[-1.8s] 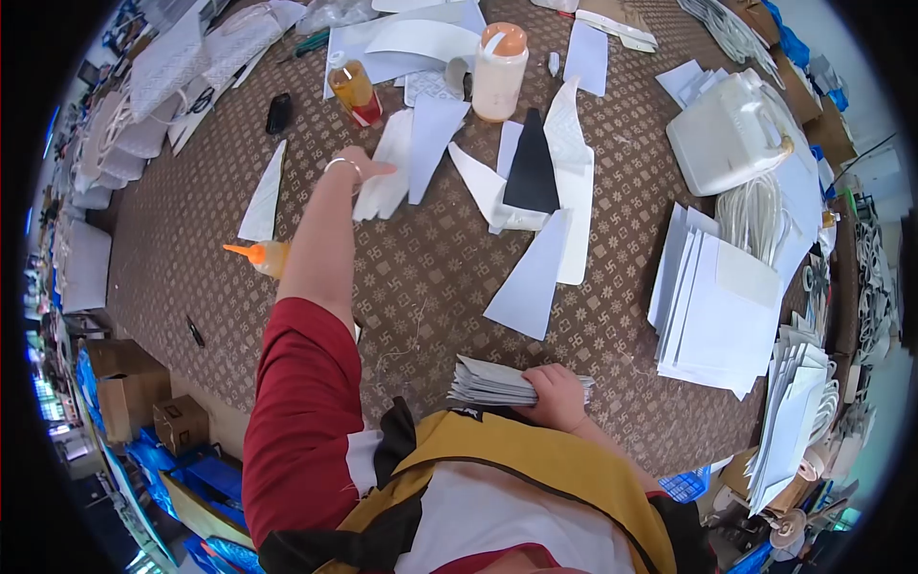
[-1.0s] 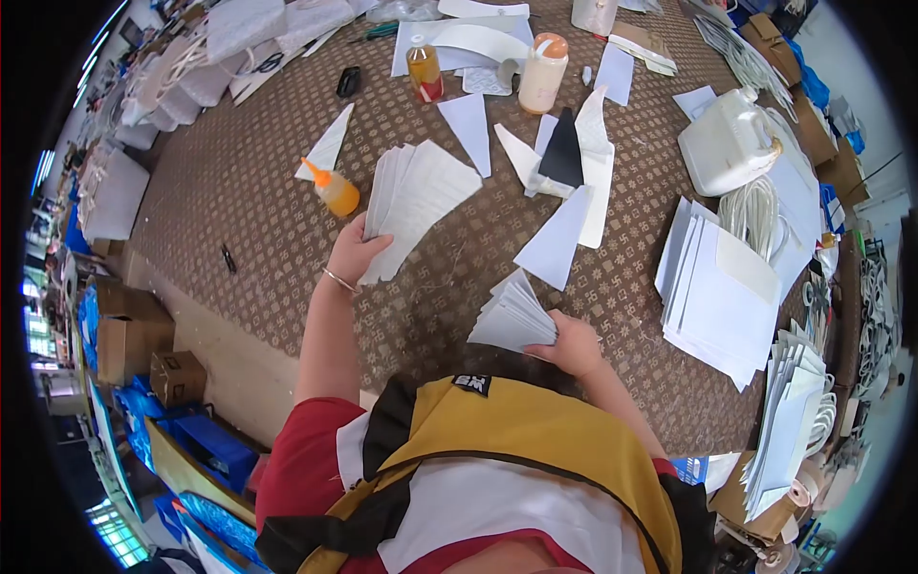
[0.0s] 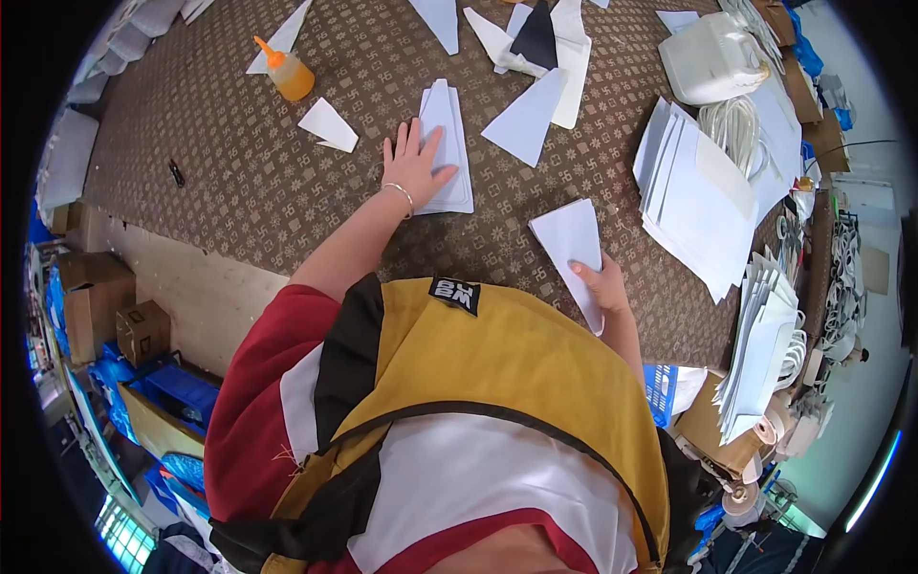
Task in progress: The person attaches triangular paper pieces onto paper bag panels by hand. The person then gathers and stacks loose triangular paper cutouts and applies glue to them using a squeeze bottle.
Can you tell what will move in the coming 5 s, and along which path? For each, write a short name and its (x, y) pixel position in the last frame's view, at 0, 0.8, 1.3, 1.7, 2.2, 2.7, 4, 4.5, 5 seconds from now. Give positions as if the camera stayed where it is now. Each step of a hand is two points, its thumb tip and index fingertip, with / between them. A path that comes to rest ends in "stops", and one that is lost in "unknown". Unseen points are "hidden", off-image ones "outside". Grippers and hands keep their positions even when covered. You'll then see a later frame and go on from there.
thick stack of triangular paper cutouts: (572, 251) (558, 247) (558, 244) (559, 241) (531, 237) (472, 209) (483, 178) (505, 175) (504, 146)
thin stack of triangular paper cutouts: (446, 151) (445, 162) (455, 169) (450, 190) (448, 199) hidden hidden hidden hidden
left hand: (442, 165)/(430, 128) (446, 159)/(425, 143) (452, 169)/(446, 157) (439, 178)/(446, 169) (427, 186)/(442, 176) (459, 200)/(470, 194) (499, 216)/(489, 150) (393, 121)/(377, 112) (453, 36)/(462, 31)
right hand: (572, 264)/(580, 255) (574, 261)/(580, 253) (574, 261)/(580, 252) (576, 261)/(582, 253) (553, 269)/(558, 242) (466, 238)/(474, 198) (523, 246)/(536, 196) (548, 209)/(563, 185) (512, 221)/(527, 186)

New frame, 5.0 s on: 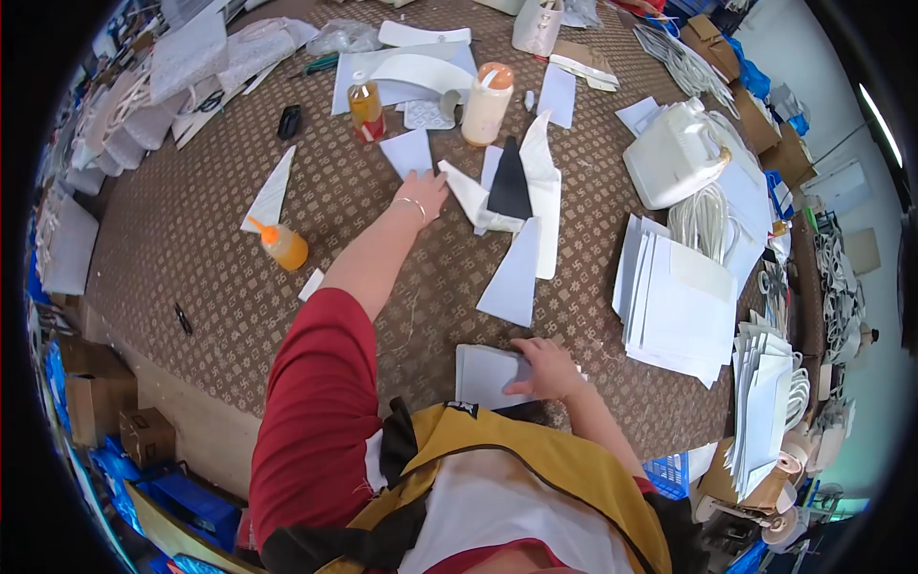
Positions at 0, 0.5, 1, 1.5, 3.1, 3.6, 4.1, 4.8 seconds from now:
thick stack of triangular paper cutouts: (495, 376) (495, 381) (556, 418) (485, 399) (493, 377) stops
triangular paper piece: (409, 154) (414, 323) (487, 388) hidden hidden hidden hidden hidden
left hand: (432, 199)/(440, 190) (463, 304)/(459, 290) (544, 356)/(541, 337) (424, 344)/(425, 341) (625, 361)/(633, 364) (628, 357)/(634, 356) (538, 272)/(550, 261) (464, 262)/(453, 237)
right hand: (507, 385)/(517, 349) (508, 398)/(519, 360) (568, 441)/(572, 404) (503, 414)/(486, 371) unknown

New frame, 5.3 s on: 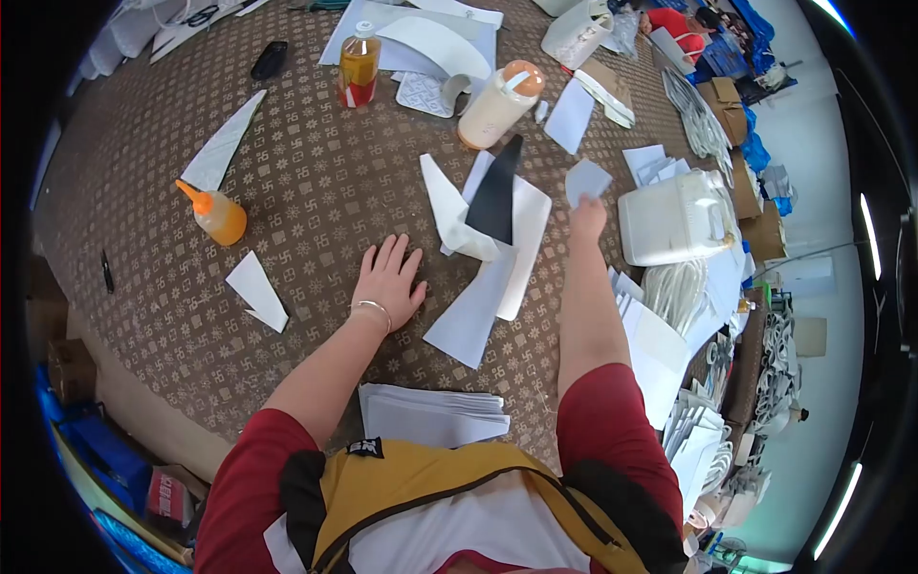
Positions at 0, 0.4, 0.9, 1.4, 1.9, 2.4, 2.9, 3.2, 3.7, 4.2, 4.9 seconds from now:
thick stack of triangular paper cutouts: (430, 418) (430, 418) (434, 421) (445, 432) (476, 444) (467, 447) (385, 412) (352, 408) stops
curved white textured paper piece: (587, 182) (605, 292) (530, 264) (511, 267) (511, 267) (511, 267) (511, 267) (511, 267) (511, 267) (476, 245) (417, 205)
triangular paper piece: (470, 316) (470, 316) (470, 316) (470, 316) (470, 316) (470, 316) (470, 316) (464, 329) (354, 257) stops
black triangular piece: (495, 197) (495, 197) (495, 197) (495, 197) (495, 197) (495, 197) (495, 197) (495, 197) (495, 197) (493, 171) (465, 169)
folded white paper piece: (446, 208) (446, 208) (446, 208) (446, 208) (446, 208) (446, 208) (446, 208) (446, 208) (446, 208) (438, 171) (427, 133)
narrow pale blue paper piece: (476, 175) (476, 175) (476, 175) (476, 175) (476, 175) (476, 175) (476, 175) (476, 175) (476, 175) (507, 190) (473, 193)
left hand: (421, 283)/(415, 250) (421, 283)/(416, 252) (432, 424)/(422, 378) (430, 444)/(416, 400) (438, 456)/(465, 429) (439, 454)/(449, 416) (369, 396)/(366, 366) (324, 391)/(320, 364) (315, 395)/(315, 367) (312, 397)/(312, 368) (329, 393)/(330, 367)
right hand: (572, 204)/(577, 193) (606, 329)/(604, 313) (539, 320)/(554, 296) (477, 452)/(520, 416) (482, 452)/(509, 423) (486, 457)/(502, 418) (430, 411)/(453, 386) (474, 348)/(494, 341) (434, 317)/(455, 305) (425, 219)/(472, 207) (389, 409)/(400, 367)

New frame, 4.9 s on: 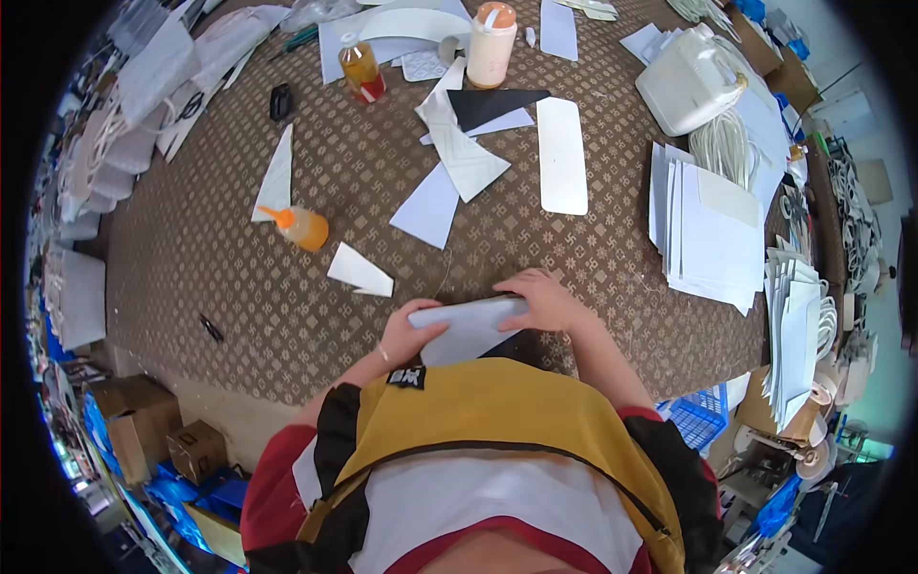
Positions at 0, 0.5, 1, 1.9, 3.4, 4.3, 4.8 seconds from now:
thick stack of triangular paper cutouts: (466, 327) (500, 317) (504, 315) (520, 310) (509, 305) stops
glue squeeze bottle with orange nozzle: (303, 227) (303, 227) (332, 223) (639, 341) (566, 341) (618, 332) (623, 331)
left hand: (446, 329)/(441, 308) (459, 286)/(435, 256) (346, 223)/(321, 210) (489, 324)/(472, 282) (465, 302)/(463, 288) stops
right hand: (503, 321)/(500, 283) (515, 330)/(530, 296) (528, 346)/(530, 322) (643, 355)/(670, 341) (563, 354)/(605, 326) (599, 345)/(644, 322) (613, 342)/(655, 327)

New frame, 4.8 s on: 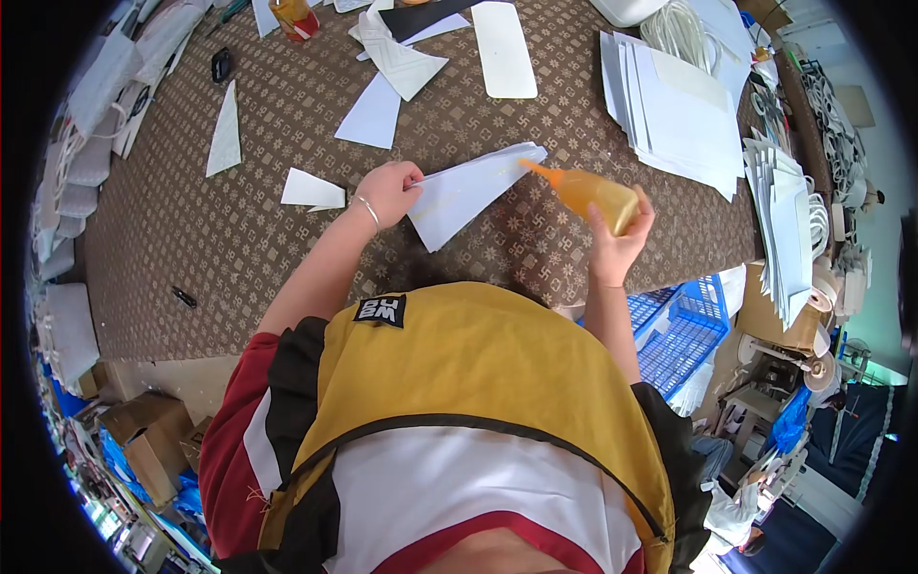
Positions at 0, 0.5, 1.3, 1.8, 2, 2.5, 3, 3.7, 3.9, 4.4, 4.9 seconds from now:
glue squeeze bottle with orange nozzle: (594, 198) (571, 208) (614, 203) (595, 197) (523, 214) (577, 198) (595, 194) (560, 210) (590, 206) (609, 192) (503, 220)
left hand: (417, 191)/(414, 181) (417, 189)/(415, 181) (337, 176)/(330, 163) (414, 199)/(407, 185) (414, 197)/(408, 184) (414, 197)/(406, 184) (415, 197)/(412, 183) (344, 149)/(332, 141) (399, 189)/(388, 165) (421, 208)/(412, 179) (415, 203)/(411, 181)
right hand: (583, 207)/(627, 188) (569, 214)/(612, 192) (617, 209)/(646, 196) (596, 201)/(630, 189) (525, 221)/(563, 188) (565, 206)/(609, 182) (580, 203)/(622, 183) (564, 218)/(597, 190) (592, 212)/(625, 196) (610, 197)/(642, 190) (503, 229)/(538, 192)

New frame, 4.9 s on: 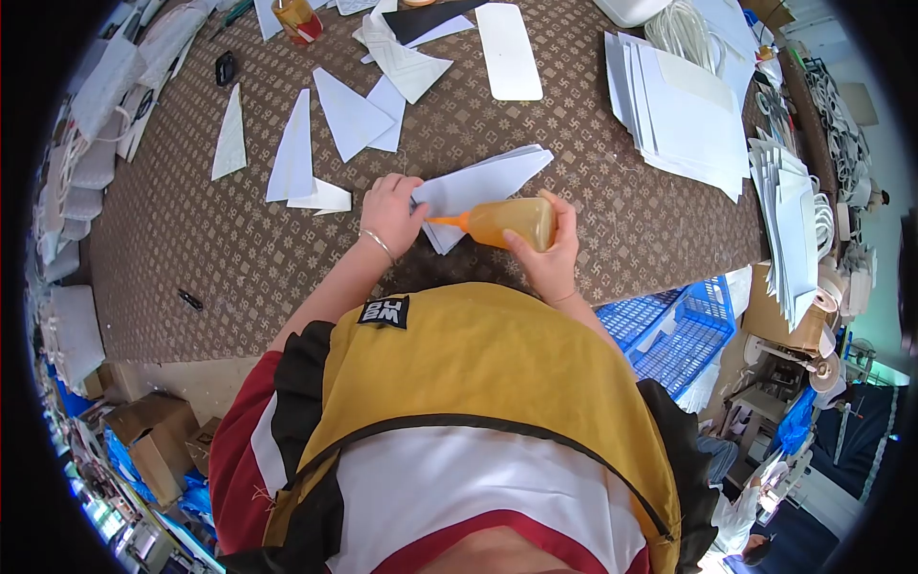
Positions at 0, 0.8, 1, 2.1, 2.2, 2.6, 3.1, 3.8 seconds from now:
glue squeeze bottle with orange nozzle: (509, 224) (616, 195) (602, 199) (605, 203) (620, 202) (614, 195) (501, 223) (514, 224)
left hand: (421, 207)/(416, 185) (421, 204)/(418, 185) (421, 203)/(417, 185) (352, 202)/(344, 189) (403, 200)/(395, 183) (421, 205)/(414, 189) stops
right hand: (510, 232)/(544, 195) (616, 196)/(653, 193) (599, 202)/(634, 192) (611, 207)/(635, 193) (625, 205)/(649, 195) (618, 196)/(645, 192) (503, 231)/(537, 194) (519, 231)/(560, 196)

